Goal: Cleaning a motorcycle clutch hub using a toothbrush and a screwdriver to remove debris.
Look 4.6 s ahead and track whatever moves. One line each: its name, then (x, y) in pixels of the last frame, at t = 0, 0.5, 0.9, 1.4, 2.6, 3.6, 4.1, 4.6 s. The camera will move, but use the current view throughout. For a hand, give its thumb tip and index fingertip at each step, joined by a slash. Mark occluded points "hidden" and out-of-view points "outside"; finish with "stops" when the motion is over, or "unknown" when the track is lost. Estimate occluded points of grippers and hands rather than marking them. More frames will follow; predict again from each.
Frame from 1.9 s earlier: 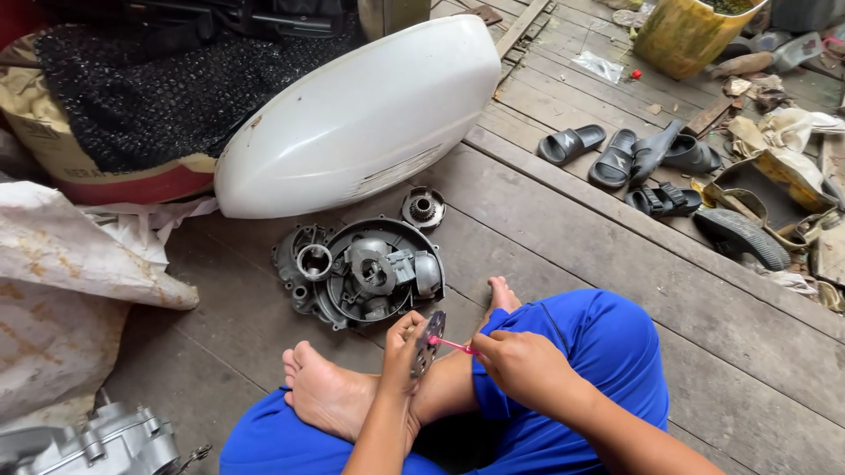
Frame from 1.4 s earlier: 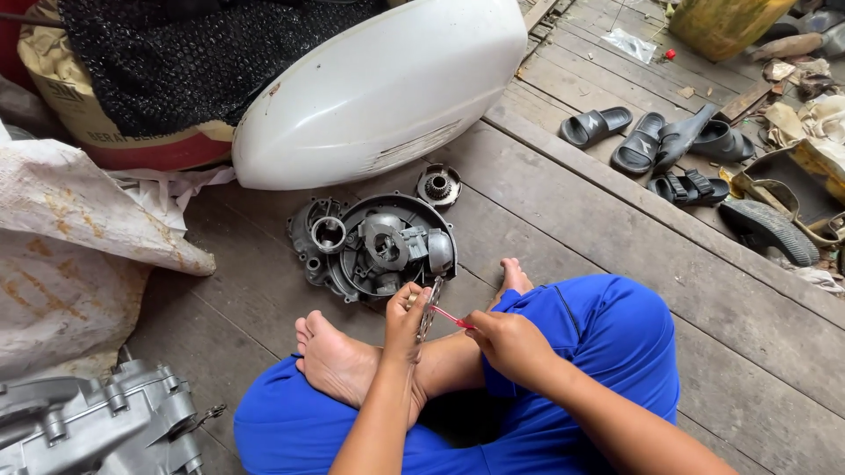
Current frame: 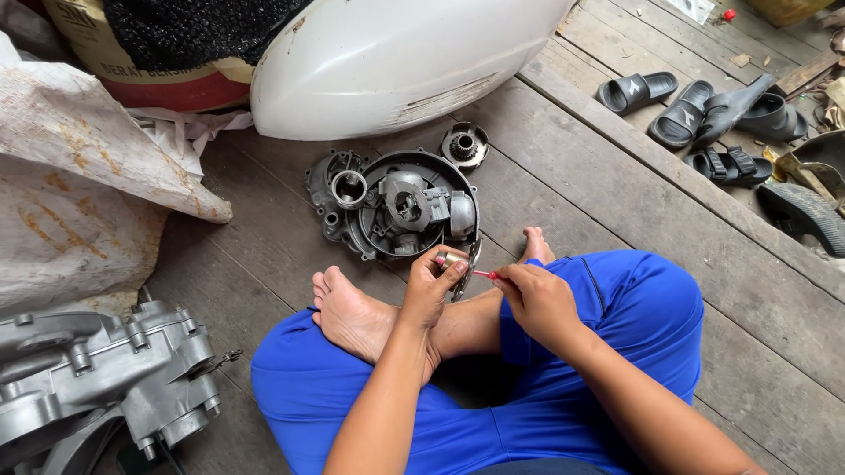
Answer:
round metal clutch hub with holes: (465, 269) (466, 270) (466, 270) (421, 261) (468, 265) (445, 263) (450, 260) (480, 274)
left hand: (468, 263)/(467, 259) (473, 264)/(472, 256) (468, 262)/(469, 259) (418, 250)/(429, 246) (470, 263)/(468, 257) (437, 246)/(444, 254) (441, 248)/(449, 246) (471, 258)/(474, 259)
right hand: (498, 281)/(500, 278) (495, 294)/(489, 276) (503, 288)/(497, 281) (528, 292)/(509, 270) (497, 287)/(489, 279) (485, 290)/(481, 285) (485, 289)/(486, 284) (486, 285)/(488, 290)

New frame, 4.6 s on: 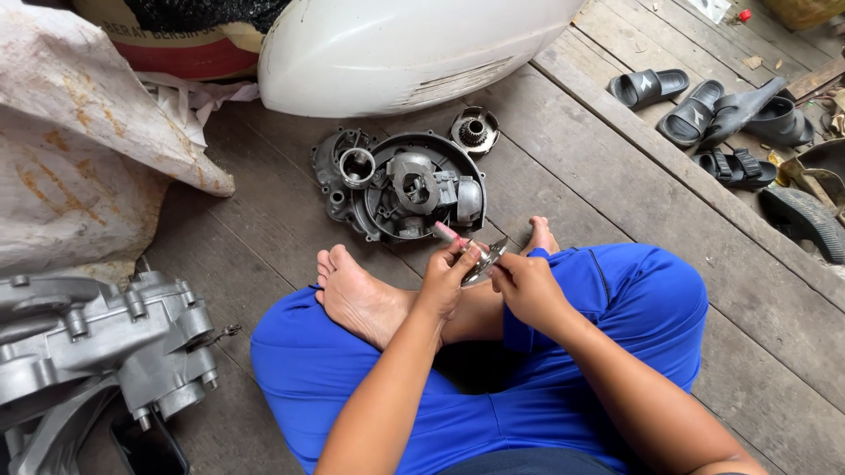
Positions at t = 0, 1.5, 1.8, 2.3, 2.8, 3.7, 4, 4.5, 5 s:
round metal clutch hub with holes: (483, 261) (471, 257) (444, 247) (461, 252) (437, 242) (454, 252) (460, 254) (459, 254) (430, 240)
pink toothbrush: (475, 253) (482, 266) (490, 267) (484, 268) (483, 271) (476, 273) (475, 274) (471, 266) (489, 255)
left hand: (476, 245)/(478, 246) (458, 241)/(464, 245) (433, 229)/(442, 238) (460, 240)/(465, 242) (421, 229)/(433, 232) (442, 238)/(456, 236) (448, 240)/(460, 239) (448, 239)/(459, 242) (409, 230)/(418, 235)
right hand: (489, 273)/(491, 278) (491, 279)/(499, 282) (504, 282)/(510, 285) (492, 278)/(500, 278) (503, 282)/(507, 293) (487, 285)/(480, 283) (489, 280)/(476, 283) (487, 276)/(475, 279) (504, 282)/(492, 260)

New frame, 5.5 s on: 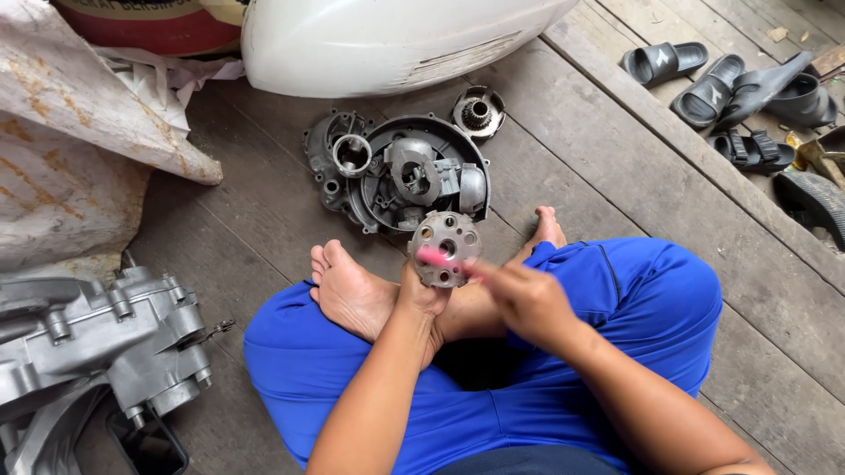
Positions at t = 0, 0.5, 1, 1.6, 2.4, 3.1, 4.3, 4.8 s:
round metal clutch hub with holes: (446, 248) (446, 247) (431, 238) (438, 255) (441, 242) (464, 265) (443, 260) (446, 250)
pink toothbrush: (462, 268) (489, 265) (513, 257) (492, 270) (505, 257) (458, 377) (510, 306) (496, 280)
left hand: (429, 218)/(439, 228) (440, 223)/(451, 237) (420, 218)/(427, 238) (431, 239)/(438, 236) (429, 227)/(435, 240) (461, 246)/(463, 258) (432, 239)/(450, 245) (428, 236)/(444, 243)
right hand: (493, 279)/(473, 264) (518, 276)/(501, 261) (541, 271)/(521, 262) (523, 288)/(507, 273) (537, 278)/(520, 258) (466, 352)/(471, 344) (515, 325)/(506, 308) (516, 320)/(499, 287)

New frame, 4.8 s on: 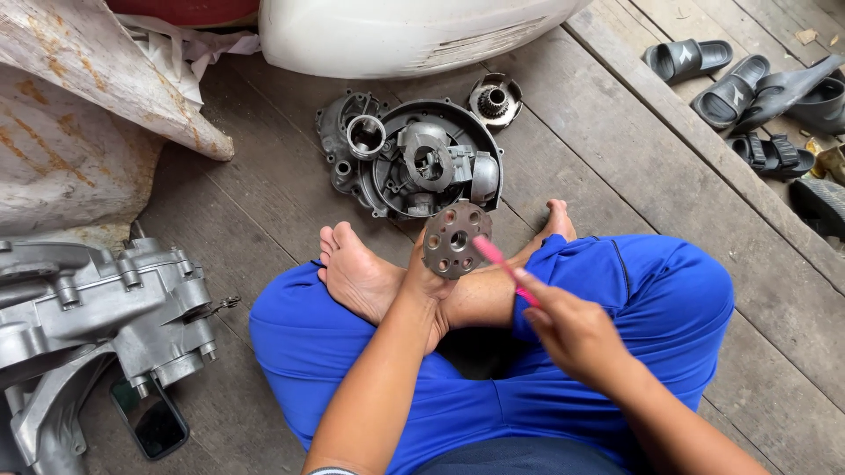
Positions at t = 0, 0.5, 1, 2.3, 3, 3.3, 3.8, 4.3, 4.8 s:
pink toothbrush: (508, 272) (491, 242) (495, 241) (495, 237) (506, 236) (512, 231) (517, 230) (511, 232) (509, 235)
left hand: (440, 224)/(455, 232) (439, 231)/(454, 225) (442, 231)/(458, 228) (455, 226)/(469, 230) (463, 227)/(475, 233) stops
right hand: (526, 313)/(512, 278) (515, 266)/(505, 250) (515, 267)/(511, 266) (516, 262)/(510, 252) (528, 243)/(524, 237) (531, 239)/(526, 232) (534, 235)/(530, 229) (529, 241)/(525, 235) (532, 242)/(527, 236)

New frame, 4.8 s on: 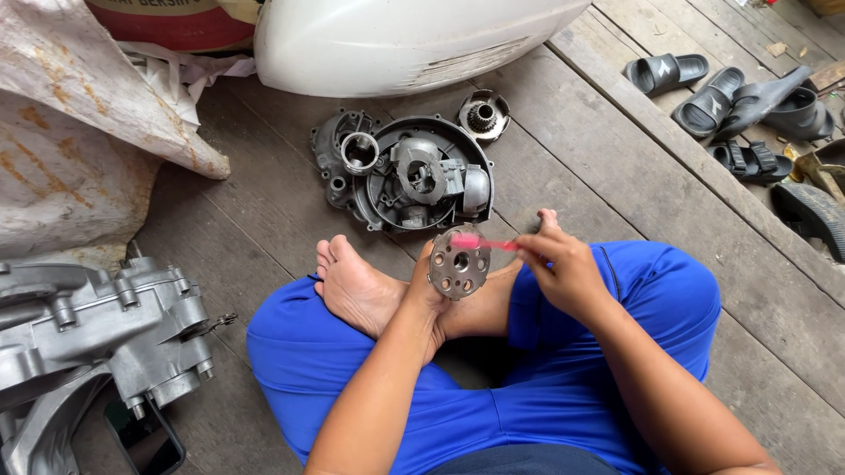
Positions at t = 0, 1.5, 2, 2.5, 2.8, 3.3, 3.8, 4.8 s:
round metal clutch hub with holes: (459, 261) (456, 258) (457, 256) (449, 248) (446, 250) (446, 253) (429, 244) (426, 241)
pink toothbrush: (499, 244) (505, 244) (491, 251) (509, 239) (507, 241) (501, 246) (503, 251) (493, 275)
left hand: (459, 237)/(470, 247) (453, 237)/(463, 247) (447, 236)/(457, 245) (437, 233)/(449, 241) (434, 235)/(446, 241) (430, 234)/(443, 240) (420, 231)/(434, 234) (411, 230)/(425, 229)
right hand: (522, 250)/(517, 244) (524, 261)/(519, 253) (513, 262)/(508, 255) (524, 258)/(521, 249) (525, 260)/(521, 252) (524, 262)/(521, 254) (522, 266)/(519, 259) (517, 279)/(511, 274)

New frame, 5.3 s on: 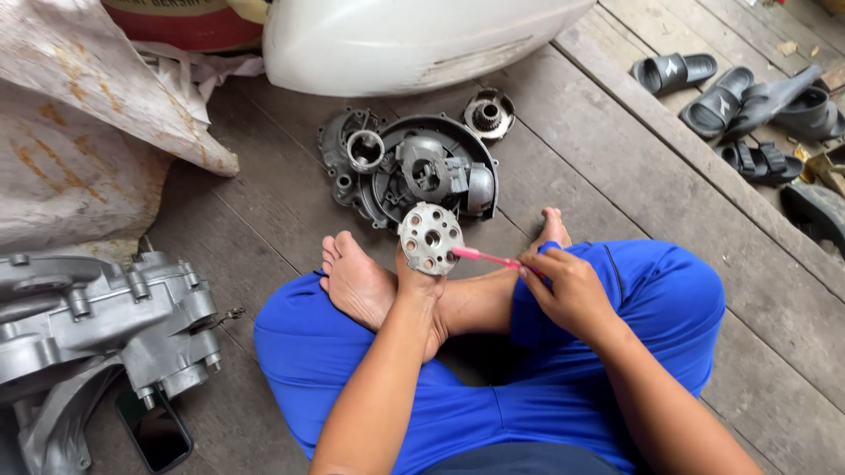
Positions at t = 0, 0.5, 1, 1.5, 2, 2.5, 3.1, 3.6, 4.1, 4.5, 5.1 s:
round metal clutch hub with holes: (430, 239) (433, 237) (440, 240) (439, 235) (440, 235) (448, 240) (455, 242) (459, 253) stops
pink toothbrush: (499, 260) (496, 261) (487, 277) (489, 259) (491, 274) (484, 259) (480, 264) (486, 250) (495, 242) (478, 275) (481, 259)
left hand: (414, 230)/(428, 229) (413, 233)/(426, 230) (423, 234)/(437, 228) (425, 229)/(430, 225) (427, 226)/(433, 225) (439, 221)/(448, 225) (445, 226)/(454, 231) (453, 237)/(463, 241) (451, 235)/(460, 243) (452, 235)/(460, 246) (448, 234)/(456, 248)
right hand: (520, 273)/(517, 266) (522, 271)/(517, 266) (511, 281)/(506, 275) (514, 270)/(509, 264) (513, 280)/(506, 274) (505, 271)/(499, 264) (501, 271)/(494, 264) (505, 267)/(499, 257) (513, 263)/(507, 254) (504, 281)/(498, 274) (504, 272)/(498, 265)

